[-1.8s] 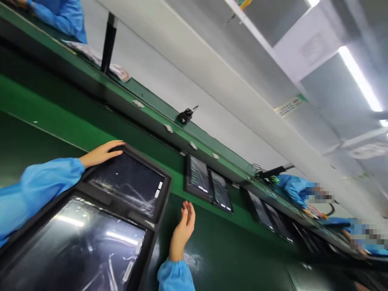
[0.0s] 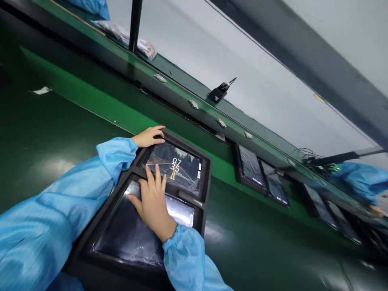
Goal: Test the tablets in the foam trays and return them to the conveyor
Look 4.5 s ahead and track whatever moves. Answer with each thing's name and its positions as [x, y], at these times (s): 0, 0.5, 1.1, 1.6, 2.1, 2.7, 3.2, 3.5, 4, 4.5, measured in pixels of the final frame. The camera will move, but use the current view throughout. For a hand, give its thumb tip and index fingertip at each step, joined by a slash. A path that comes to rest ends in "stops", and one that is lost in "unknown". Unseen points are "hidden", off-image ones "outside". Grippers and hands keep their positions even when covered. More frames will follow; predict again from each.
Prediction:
left hand: [165, 141]/[163, 139] [156, 137]/[158, 133] [116, 274]/[143, 264] [112, 220]/[115, 188] [111, 232]/[110, 196] [129, 195]/[130, 172] [148, 165]/[149, 148] [149, 167]/[142, 146] unknown
right hand: [128, 195]/[138, 183] [172, 184]/[169, 176] [185, 175]/[182, 167] [162, 181]/[156, 172] [185, 178]/[180, 167] [206, 176]/[212, 166] [207, 177]/[212, 167] [204, 200]/[213, 187] [188, 252]/[211, 225] [188, 253]/[212, 225]

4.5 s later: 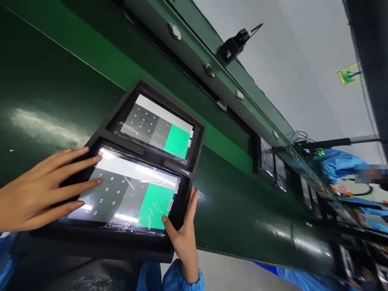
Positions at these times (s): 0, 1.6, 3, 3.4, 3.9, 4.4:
right hand: [167, 212]/[197, 190] [188, 141]/[211, 130] [188, 144]/[212, 131] [188, 142]/[214, 131] [105, 231]/[96, 204] [105, 229]/[107, 212]

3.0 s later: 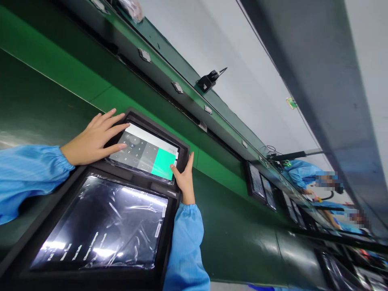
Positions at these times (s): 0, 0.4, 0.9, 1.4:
left hand: [124, 145]/[129, 125] [123, 146]/[130, 130] [122, 148]/[130, 137] [120, 144]/[129, 140]
right hand: [172, 165]/[193, 152] [172, 163]/[195, 152] [84, 270]/[77, 238] [84, 266]/[88, 246]

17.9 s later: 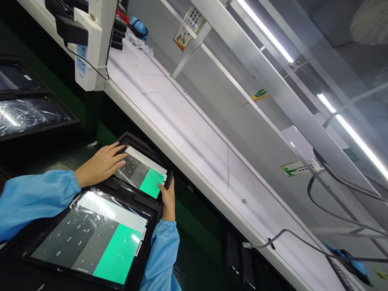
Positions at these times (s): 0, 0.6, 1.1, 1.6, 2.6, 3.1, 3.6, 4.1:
left hand: [122, 163]/[127, 157] [128, 159]/[128, 154] [123, 153]/[125, 145] [78, 193]/[87, 169] [65, 230]/[88, 213] [42, 212]/[68, 190] [72, 199]/[91, 181] [107, 175]/[115, 164]
right hand: [160, 185]/[171, 173] [161, 184]/[171, 174] [158, 185]/[170, 173] [138, 237]/[161, 217] [133, 248]/[157, 225] [132, 248]/[157, 224] [137, 244]/[156, 224] [80, 268]/[90, 236]

